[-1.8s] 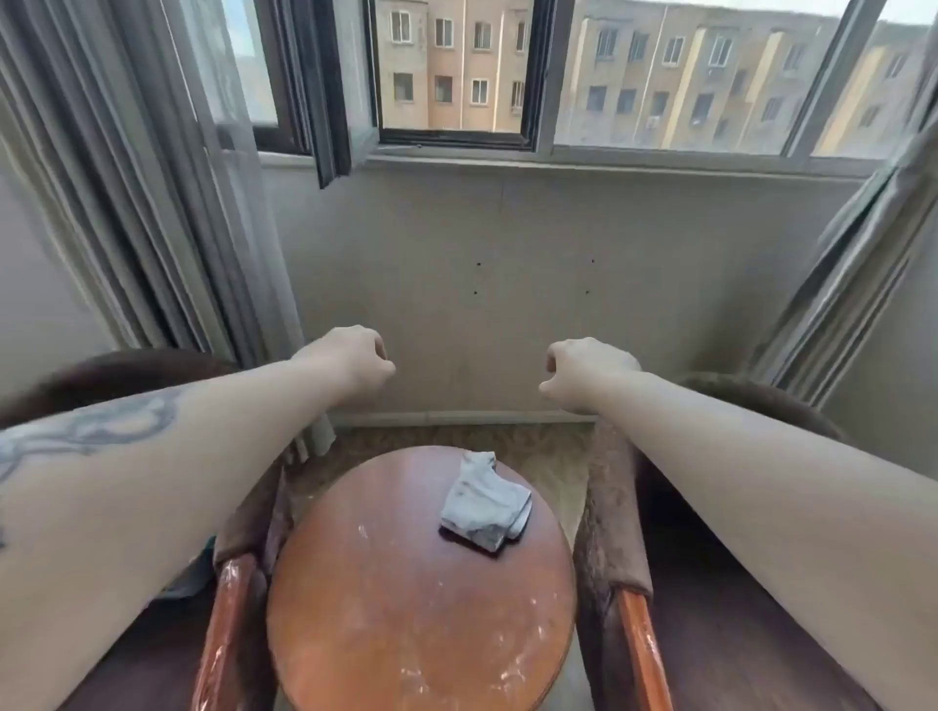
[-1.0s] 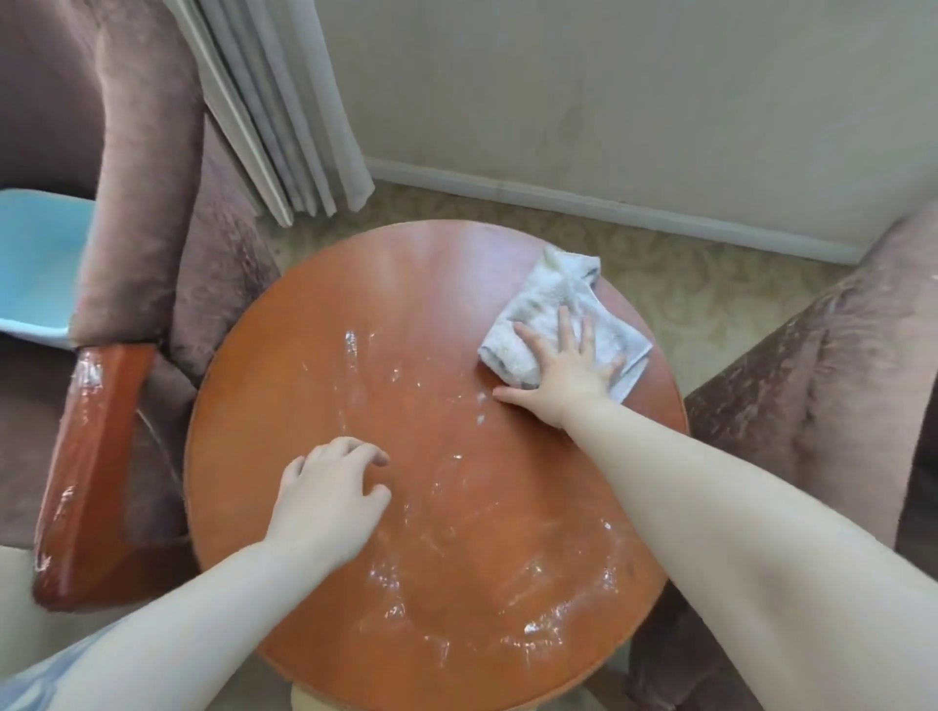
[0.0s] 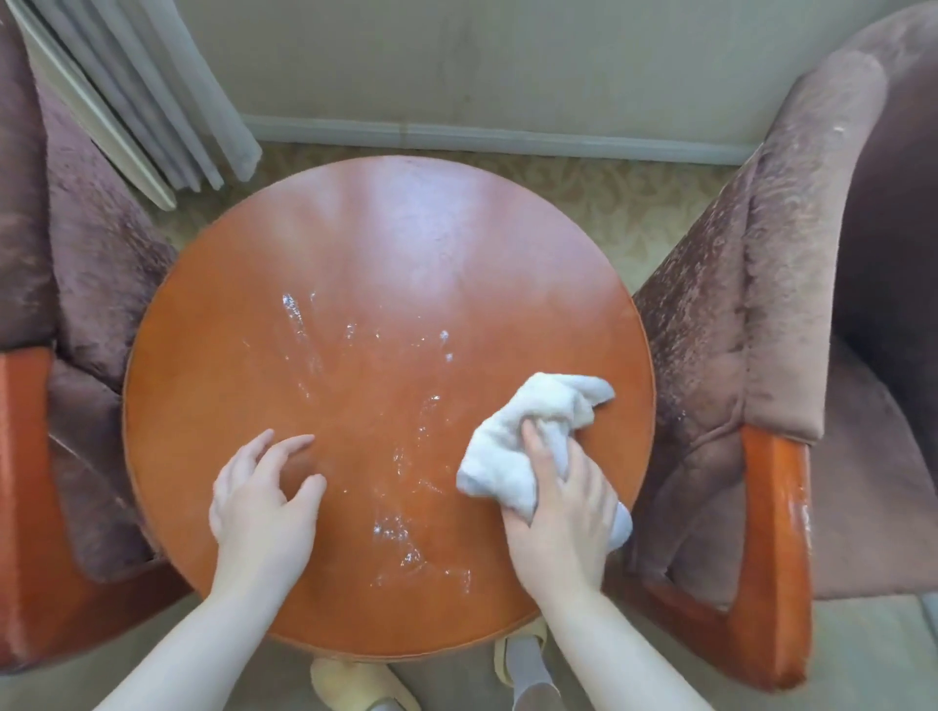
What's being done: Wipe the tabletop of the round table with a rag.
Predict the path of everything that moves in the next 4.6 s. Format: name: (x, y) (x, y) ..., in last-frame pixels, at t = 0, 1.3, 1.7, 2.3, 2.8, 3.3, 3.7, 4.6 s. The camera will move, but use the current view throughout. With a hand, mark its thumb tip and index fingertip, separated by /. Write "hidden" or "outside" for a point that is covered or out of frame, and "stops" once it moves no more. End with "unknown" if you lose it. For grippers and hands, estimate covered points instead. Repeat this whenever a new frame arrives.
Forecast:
white cloth rag: (531, 437) (492, 414) (501, 322) (349, 449) (303, 401) (311, 271) (323, 207) (419, 385)
left hand: (311, 472)/(315, 440) (307, 493)/(256, 445) (262, 484)/(186, 441) (145, 501)/(139, 474) (167, 490)/(146, 474) (232, 432)/(181, 424) (204, 435)/(123, 444) (144, 471)/(105, 452)
right hand: (509, 492)/(522, 428) (422, 458)/(461, 401) (477, 362)/(501, 321) (305, 512)/(315, 440) (259, 471)/(260, 397) (303, 330)/(291, 268) (329, 258)/(326, 205) (472, 388)/(416, 372)

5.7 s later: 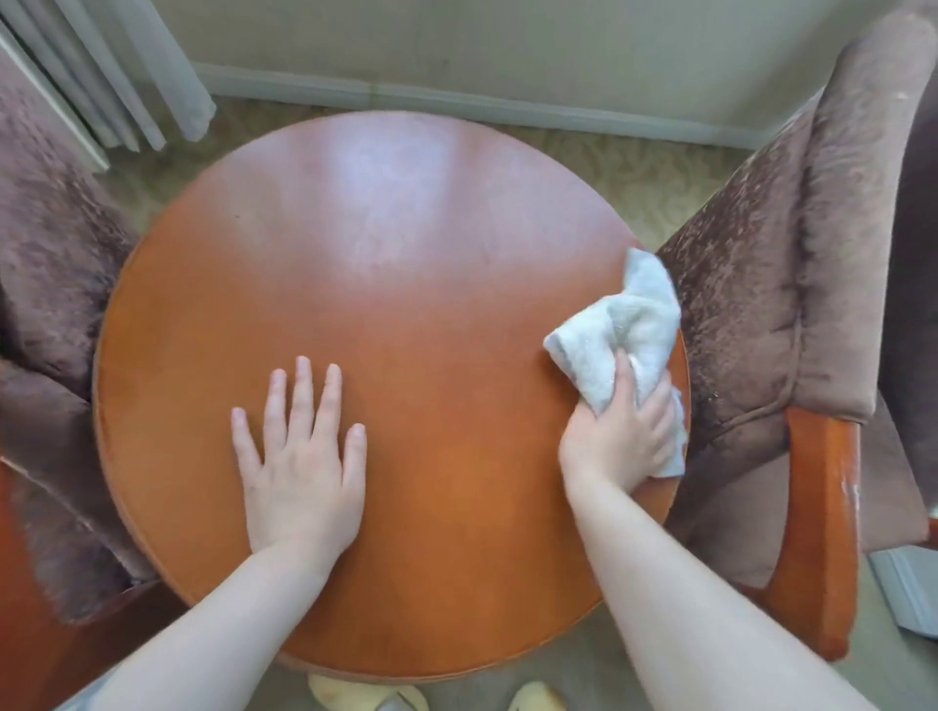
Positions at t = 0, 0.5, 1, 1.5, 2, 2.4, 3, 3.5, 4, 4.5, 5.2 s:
white cloth rag: (621, 342) (594, 258) (559, 185) (445, 179) (351, 191) (226, 460) (367, 526) (483, 618) (483, 555) (471, 488) (509, 262)
left hand: (357, 420)/(328, 364) (375, 404)/(342, 345) (337, 348)/(311, 297) (326, 352)/(283, 300) (313, 355)/(257, 293) (102, 500)/(74, 454) (141, 573)/(129, 521) (312, 503)/(291, 445) (364, 502)/(327, 439) (360, 504)/(318, 448) (324, 423)/(300, 380)
right hand: (581, 399)/(610, 354) (562, 305)/(593, 262) (574, 249)/(577, 194) (468, 195)/(470, 163) (398, 213)/(350, 180) (322, 454)/(226, 471) (466, 524)/(376, 521) (556, 645)/(488, 613) (546, 610)/(496, 542) (544, 530)/(492, 484) (546, 301)/(523, 252)

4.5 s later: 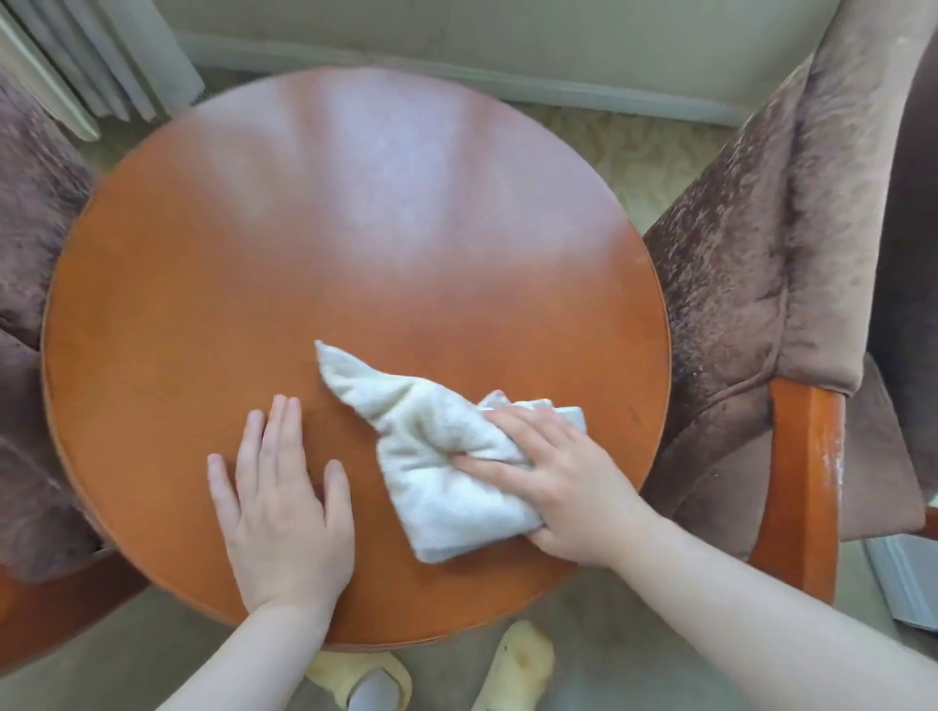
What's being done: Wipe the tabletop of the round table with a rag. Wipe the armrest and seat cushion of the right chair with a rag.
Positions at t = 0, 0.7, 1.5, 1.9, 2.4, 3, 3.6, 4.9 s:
white cloth rag: (440, 457) (488, 229) (245, 114) (337, 102) (510, 218) (128, 290) (402, 441) (875, 489)
left hand: (323, 468)/(282, 411) (289, 386)/(266, 342) (276, 374)/(182, 340) (271, 377)/(166, 341) (234, 381)/(209, 351) (35, 459)/(56, 420) (300, 458)/(276, 395) (864, 346)/(881, 298)
right hand: (514, 501)/(462, 453) (526, 269)/(504, 219) (286, 197)/(257, 145) (292, 168)/(298, 117) (460, 269)/(479, 230) (162, 386)/(145, 332) (417, 533)/(399, 471) (876, 532)/(862, 494)

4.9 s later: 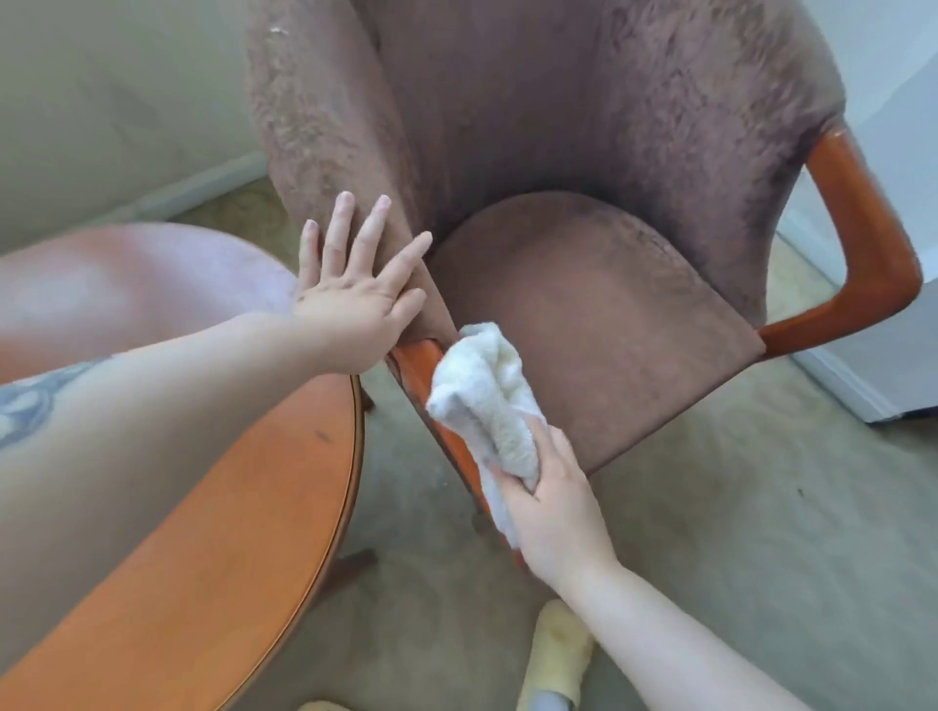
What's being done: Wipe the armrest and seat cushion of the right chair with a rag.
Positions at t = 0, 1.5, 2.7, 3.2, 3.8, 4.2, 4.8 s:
white cloth rag: (487, 403) (480, 539) (561, 453) (508, 425) (593, 496) (547, 448) (602, 400)
left hand: (416, 284)/(425, 228) (479, 336)/(447, 341) (420, 251)/(417, 260) (414, 245)/(413, 261) (425, 253)/(410, 267) (488, 364)/(449, 392) (487, 365)/(463, 384)
right hand: (488, 446)/(492, 410) (508, 552)/(501, 522) (547, 489)/(566, 468) (508, 479)/(539, 443) (578, 536)/(595, 526) (548, 496)/(538, 468) (625, 425)/(618, 389)

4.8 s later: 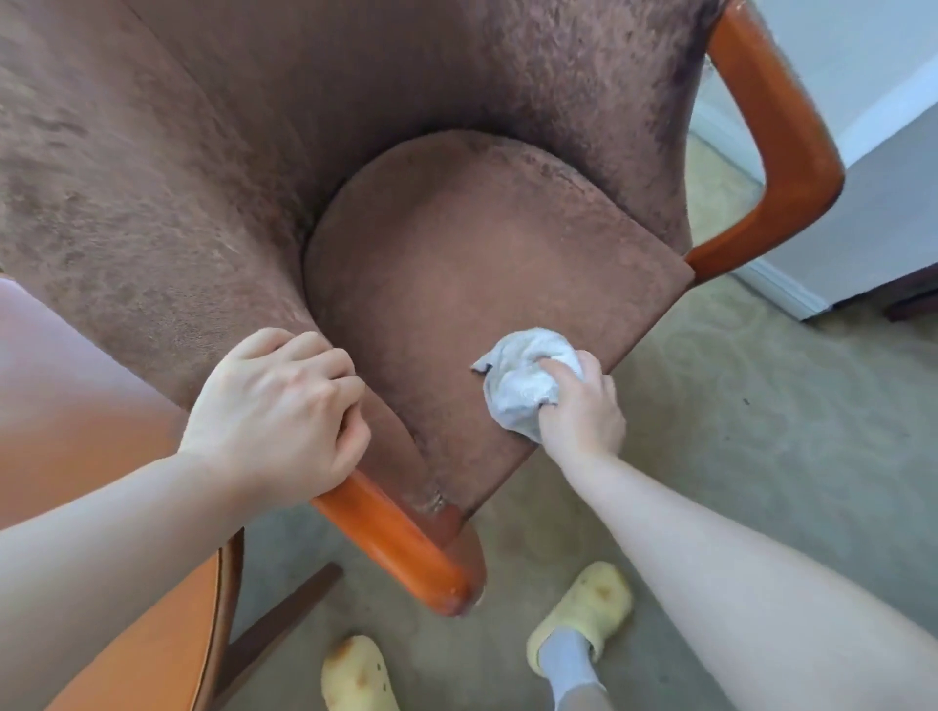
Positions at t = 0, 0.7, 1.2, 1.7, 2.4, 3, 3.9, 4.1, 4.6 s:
white cloth rag: (525, 378) (425, 398) (521, 348) (622, 295) (814, 65) (835, 111) (850, 89) outside (714, 117)
left hand: (350, 395)/(332, 420) (372, 346)/(327, 284) (343, 344)/(313, 272) (357, 356)/(323, 312) outside outside outside outside outside
right hand: (554, 402)/(540, 362) (493, 445)/(431, 423) unknown

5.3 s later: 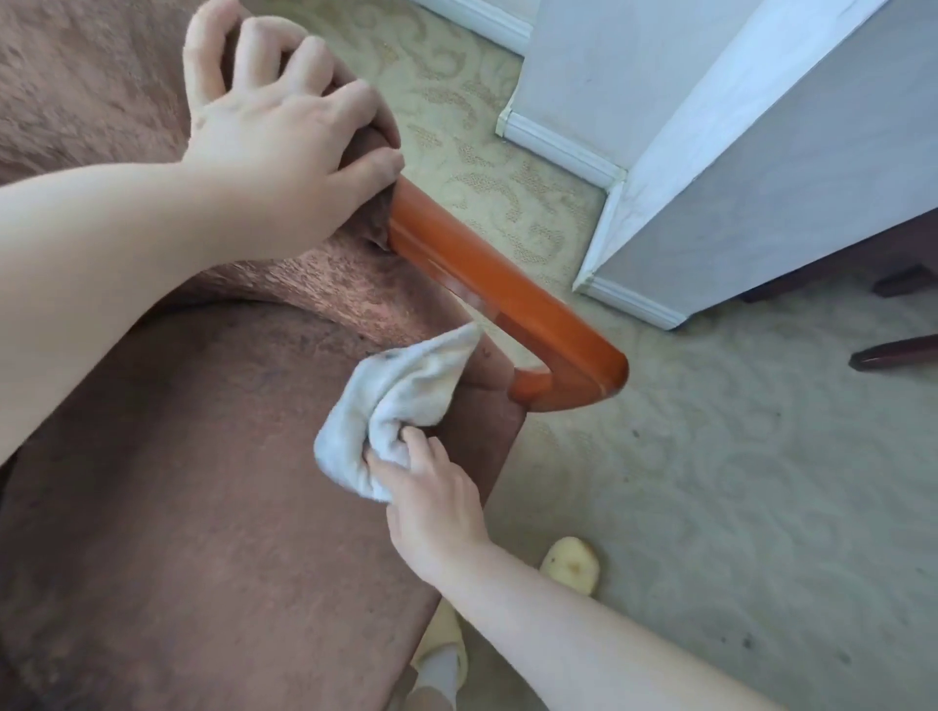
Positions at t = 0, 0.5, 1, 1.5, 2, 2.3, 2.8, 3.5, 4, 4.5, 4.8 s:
white cloth rag: (388, 406) (430, 401) (246, 434) (657, 431) (538, 303) (580, 286) (481, 428) (748, 240) (473, 223) (392, 97) (510, 287)
left hand: (400, 140)/(386, 126) (401, 140)/(386, 123) (395, 140)/(381, 120) (406, 132)/(385, 138) (343, 149)/(365, 95) (352, 150)/(375, 111) (351, 151)/(367, 105) (351, 146)/(381, 98) (335, 168)/(354, 75) (210, 107)/outside (386, 280)/(346, 153)
right hand: (400, 496)/(372, 463) (476, 426)/(485, 401) (336, 455)/(314, 444) (665, 461)/(668, 418) (608, 337)/(611, 307) (578, 341)/(597, 308) (532, 466)/(517, 434) (703, 282)/(727, 194) (571, 350)/(538, 290) (427, 286)/(409, 205) (530, 380)/(547, 285)

